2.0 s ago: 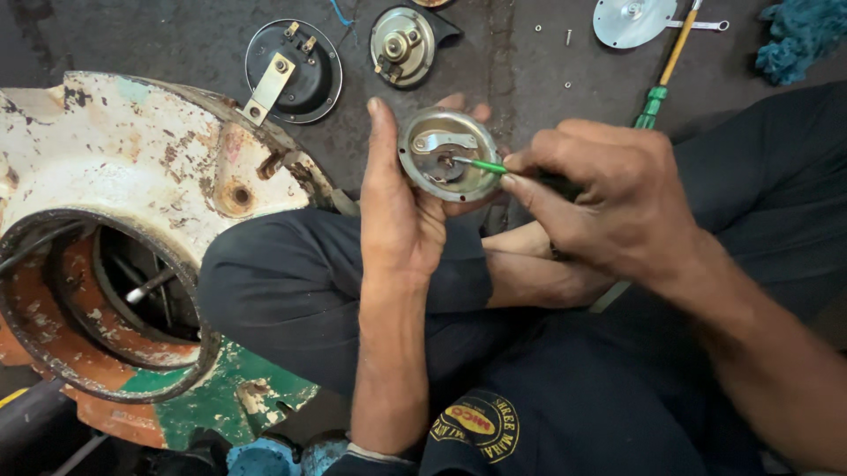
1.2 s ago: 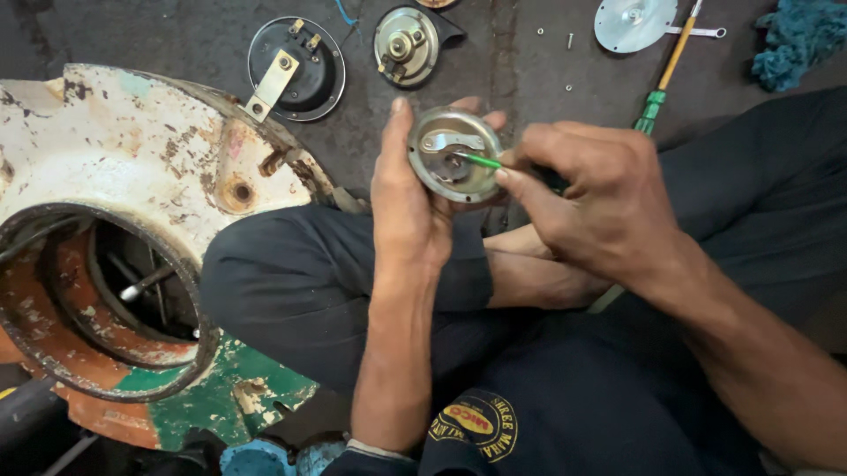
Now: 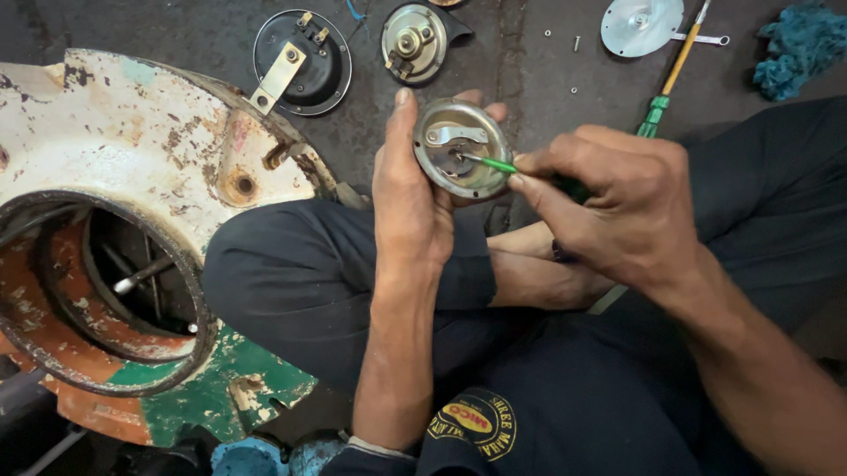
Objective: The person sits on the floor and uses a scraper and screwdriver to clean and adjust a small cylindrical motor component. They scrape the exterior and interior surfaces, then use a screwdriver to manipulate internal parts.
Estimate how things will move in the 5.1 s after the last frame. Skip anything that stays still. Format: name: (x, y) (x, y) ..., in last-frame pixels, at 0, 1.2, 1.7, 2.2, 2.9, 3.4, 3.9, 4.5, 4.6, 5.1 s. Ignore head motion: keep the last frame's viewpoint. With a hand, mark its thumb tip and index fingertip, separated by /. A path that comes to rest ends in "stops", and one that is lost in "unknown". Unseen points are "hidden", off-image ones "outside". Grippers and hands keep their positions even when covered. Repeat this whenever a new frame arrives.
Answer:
round metal housing: (463, 148) (426, 175) (434, 178) (444, 182) (420, 179) (432, 167) (434, 166) (450, 183) (450, 187) (433, 176)
small green screwdriver: (524, 171) (497, 189) (500, 191) (513, 195) (489, 195) (487, 174) (488, 174) (503, 202) (498, 215) (491, 256)
left hand: (398, 95)/(472, 94) (375, 118)/(460, 123) (386, 122)/(462, 123) (399, 120)/(479, 130) (374, 128)/(449, 125) (380, 117)/(451, 109) (382, 117)/(453, 110) (392, 117)/(459, 133) (385, 120)/(445, 138) (345, 130)/(417, 130)
right hand: (520, 177)/(526, 159) (493, 206)/(497, 191) (490, 207)/(498, 184) (515, 211)/(514, 189) (495, 213)/(481, 187) (481, 194)/(484, 170) (478, 191)/(484, 169) (491, 210)/(498, 188) (489, 223)/(497, 200) (485, 265)/(487, 240)

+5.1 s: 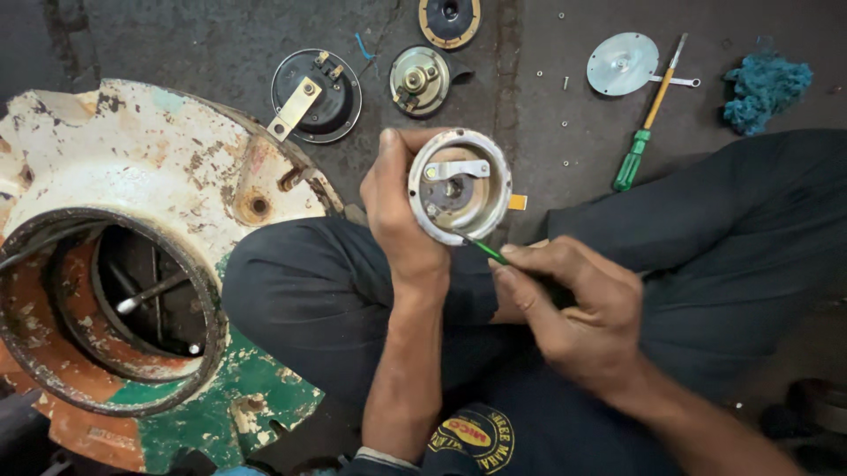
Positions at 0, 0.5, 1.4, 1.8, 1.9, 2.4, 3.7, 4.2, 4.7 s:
round metal housing: (459, 186) (465, 202) (480, 227) (485, 231) (486, 233) (488, 225) (485, 212) (488, 192) (488, 188)
small green screwdriver: (512, 264) (520, 254) (521, 250) (519, 252) (519, 253) (536, 251) (527, 250) (540, 235) (533, 221)
left hand: (380, 139)/(446, 142) (379, 149)/(457, 142) (417, 154)/(490, 168) (428, 160)/(498, 174) (430, 162)/(501, 179) (426, 157)/(497, 169) (412, 147)/(489, 150) (431, 134)/(494, 128) (432, 133)/(492, 126)
right hand: (506, 273)/(509, 249) (517, 262)/(525, 249) (522, 254)/(540, 250) (525, 253)/(536, 265) (523, 253)/(531, 265) (536, 252)/(560, 270) (521, 252)/(537, 266) (535, 240)/(546, 222) (522, 228)/(537, 209)

